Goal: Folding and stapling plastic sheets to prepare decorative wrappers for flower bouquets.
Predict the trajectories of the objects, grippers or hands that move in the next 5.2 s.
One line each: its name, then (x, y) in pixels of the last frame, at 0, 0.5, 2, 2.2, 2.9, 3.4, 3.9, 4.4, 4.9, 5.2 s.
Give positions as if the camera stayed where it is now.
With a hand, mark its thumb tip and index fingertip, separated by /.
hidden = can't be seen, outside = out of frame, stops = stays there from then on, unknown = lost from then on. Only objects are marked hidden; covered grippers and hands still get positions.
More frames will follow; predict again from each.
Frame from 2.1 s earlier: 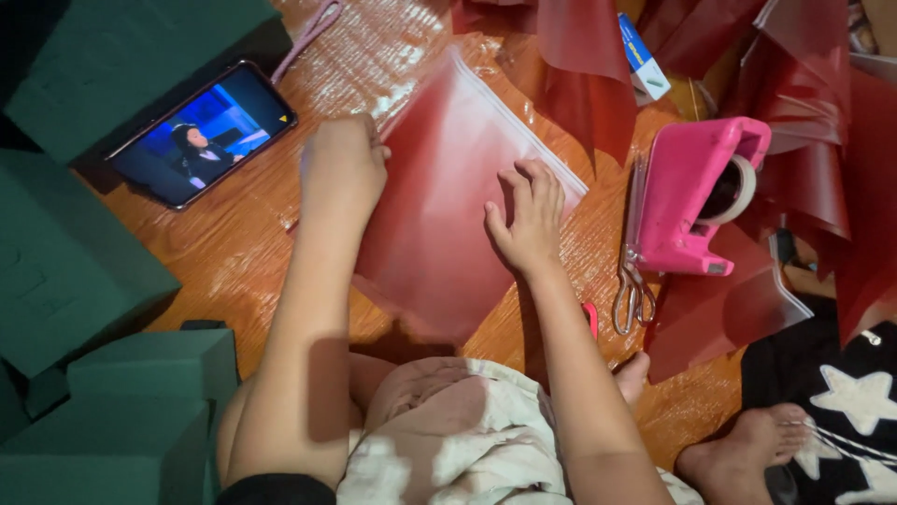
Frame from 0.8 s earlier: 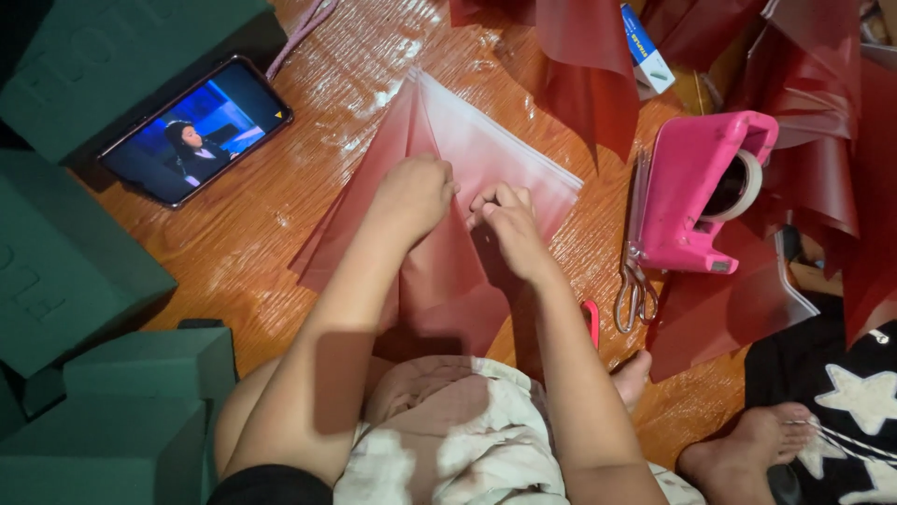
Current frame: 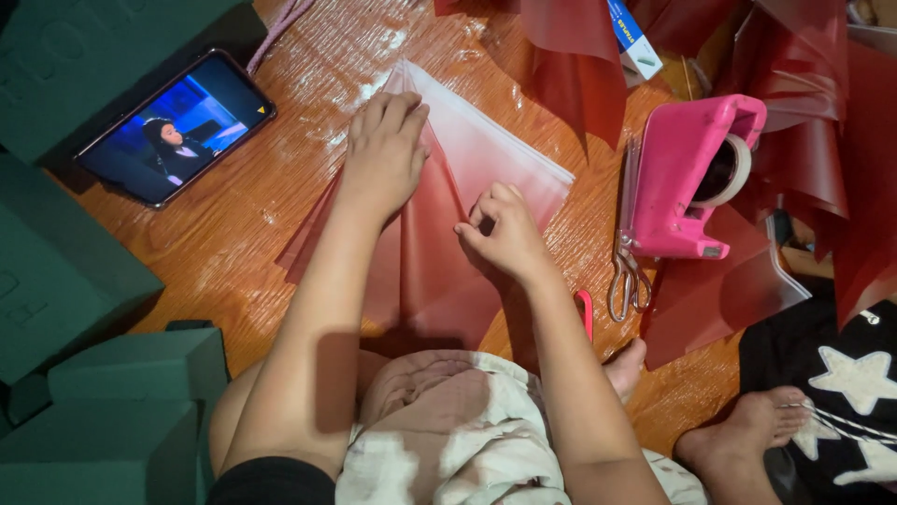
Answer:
left hand: (424, 146)/(421, 107) (429, 150)/(422, 107) (432, 152)/(418, 92) (430, 152)/(417, 92) (429, 152)/(417, 92) (428, 152)/(414, 91) stops
right hand: (462, 230)/(480, 233) (466, 230)/(473, 204) (534, 192)/(530, 181) (518, 199)/(530, 189) (542, 179)/(550, 182) (551, 181)/(556, 185) (541, 178)/(556, 165) (477, 221)/(497, 201) (530, 187)/(558, 166) (534, 187)/(557, 180)

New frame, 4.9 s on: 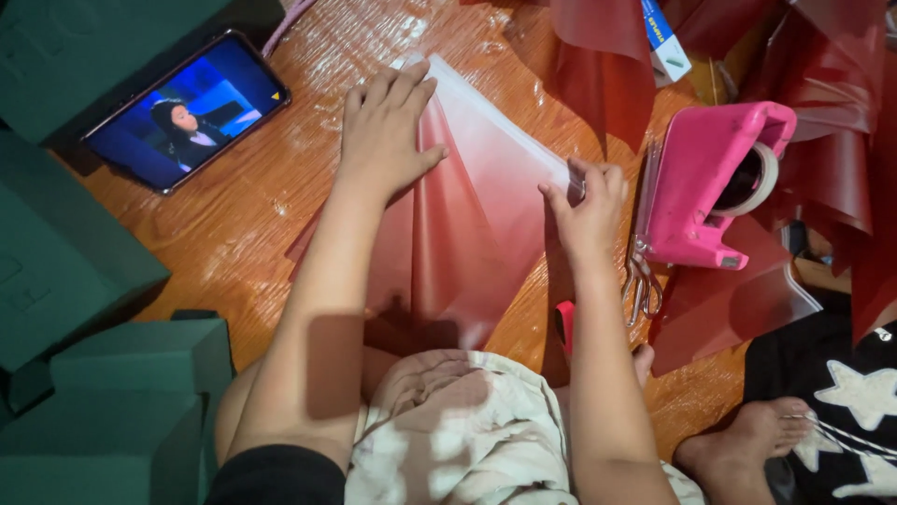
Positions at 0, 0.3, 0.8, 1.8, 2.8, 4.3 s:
red gradient plastic sheet: (465, 210) (466, 205) (446, 217) (445, 226) (471, 201) (493, 266)
left hand: (438, 148)/(426, 77) (440, 148)/(425, 77) (431, 152)/(422, 79) (433, 143)/(420, 81) (526, 106)/(534, 91) (577, 203)/(607, 169)
right hand: (542, 183)/(571, 163) (545, 183)/(569, 177) (486, 238)/(481, 218) (452, 248)/(488, 230) (464, 246)/(473, 237) (640, 137)/(628, 126)

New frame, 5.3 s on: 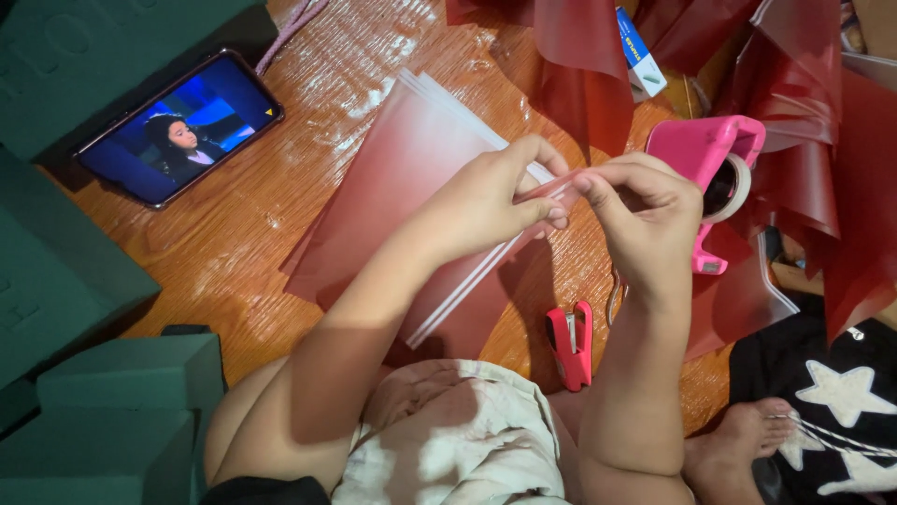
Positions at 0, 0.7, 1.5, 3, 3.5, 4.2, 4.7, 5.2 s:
red gradient plastic sheet: (460, 278) (459, 288) (452, 280) (372, 275) (355, 258) (347, 258) (459, 273) (535, 268)
small pink-red stapler: (572, 345) (572, 345) (572, 345) (602, 287) (566, 290) (549, 279) (543, 316) (552, 317)
left hand: (558, 209)/(564, 178) (563, 214)/(563, 200) (549, 211)/(561, 199) (549, 283)/(547, 229) (538, 291)/(542, 231) (537, 272)/(536, 236) (540, 143)/(530, 132) (431, 91)/(436, 69)
right hand: (575, 176)/(581, 180) (573, 181)/(582, 171) (582, 176)/(583, 171) (662, 286)/(620, 228) (590, 274)/(562, 269) (572, 269)/(558, 270) (549, 316)/(550, 298) (605, 285)/(616, 259)

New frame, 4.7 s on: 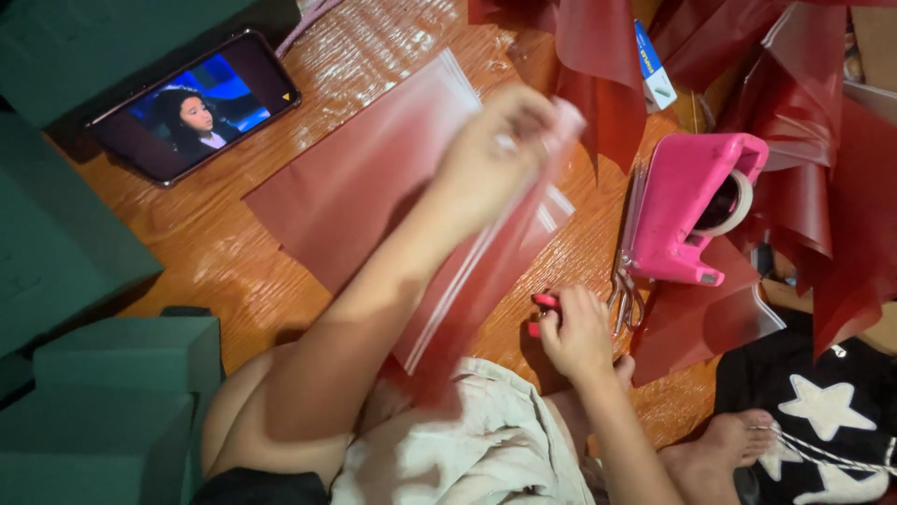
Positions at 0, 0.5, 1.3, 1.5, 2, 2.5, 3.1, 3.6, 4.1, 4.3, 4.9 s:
red gradient plastic sheet: (469, 267) (541, 266) (601, 82) stops
red gradient plastic sheet: (385, 189) (385, 189) (385, 189) (418, 188) (478, 194) (459, 200) (461, 189) (457, 190) (465, 204) (477, 213) (467, 203)
stack of red gradient plastic sheets: (385, 208) (385, 208) (385, 208) (417, 197) (480, 210) (487, 290) stops
small pink-red stapler: (547, 314) (564, 315) (600, 317) stops
left hand: (563, 141)/(555, 129) (457, 82)/(461, 62) (520, 138)/(512, 120) (472, 158)/(457, 132) (410, 175)/(379, 120) (360, 139)/(346, 123) (369, 138)/(362, 127) (366, 114)/(358, 117) (412, 136)/(392, 149) (453, 143)/(442, 157) (445, 169)/(443, 117)
right hand: (551, 315)/(553, 297) (611, 286)/(623, 261) (626, 85)/(680, 34) (578, 129)/(648, 115) (489, 230)/(502, 207) (489, 215)/(505, 199) (490, 213)/(507, 198) (478, 189)/(493, 193) (477, 191)/(492, 192) (476, 188)/(492, 192) (461, 206)/(480, 181)

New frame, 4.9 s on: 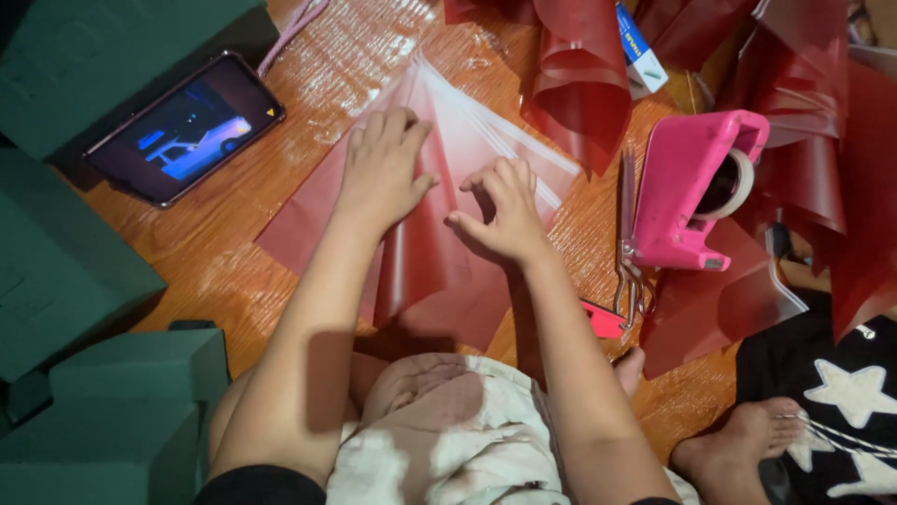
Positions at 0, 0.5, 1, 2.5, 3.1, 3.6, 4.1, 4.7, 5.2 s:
left hand: (430, 181)/(424, 130) (419, 153)/(409, 114) (410, 141)/(403, 94) (404, 140)/(393, 82) (405, 143)/(394, 92) stops
right hand: (448, 216)/(466, 190) (429, 239)/(449, 200) (433, 232)/(453, 200) (441, 234)/(452, 201) (440, 236)/(452, 202) (442, 237)/(453, 202) (443, 238)/(452, 201) (512, 216)/(530, 196) (525, 198)/(528, 205)

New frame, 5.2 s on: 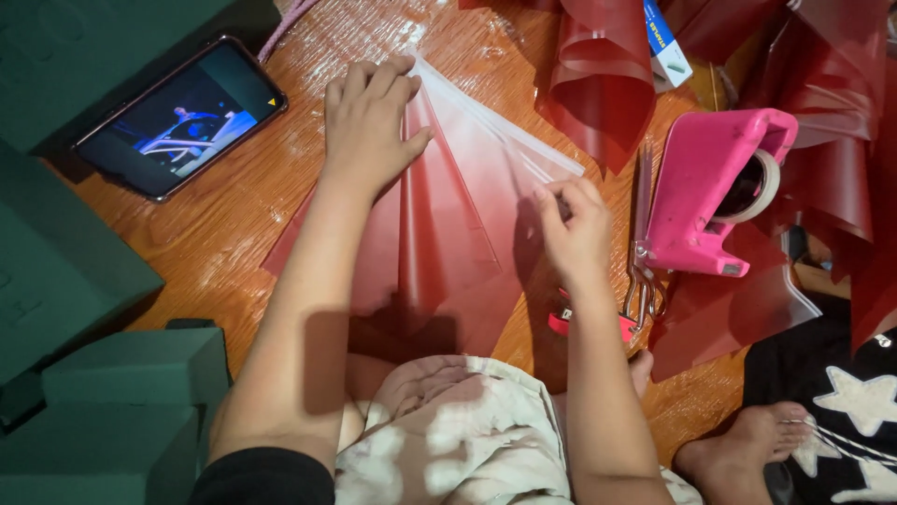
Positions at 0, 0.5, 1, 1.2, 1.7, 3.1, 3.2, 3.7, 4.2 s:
red gradient plastic sheet: (460, 208) (434, 222) (429, 222) (430, 222) (430, 222) (433, 224) (431, 220) (441, 200) (455, 243)
left hand: (425, 132)/(413, 81) (415, 131)/(409, 89) (422, 128)/(410, 87) (424, 127)/(407, 83) (419, 132)/(404, 74) (415, 135)/(407, 80) (413, 135)/(405, 78) (452, 83)/(446, 45) (512, 140)/(523, 119)
right hand: (539, 191)/(541, 199) (461, 247)/(464, 214) (446, 257)/(438, 220) (446, 257)/(435, 221) (442, 259)/(437, 227) (442, 207)/(468, 174) (439, 207)/(466, 176) (453, 208)/(462, 207) (557, 142)/(534, 117)

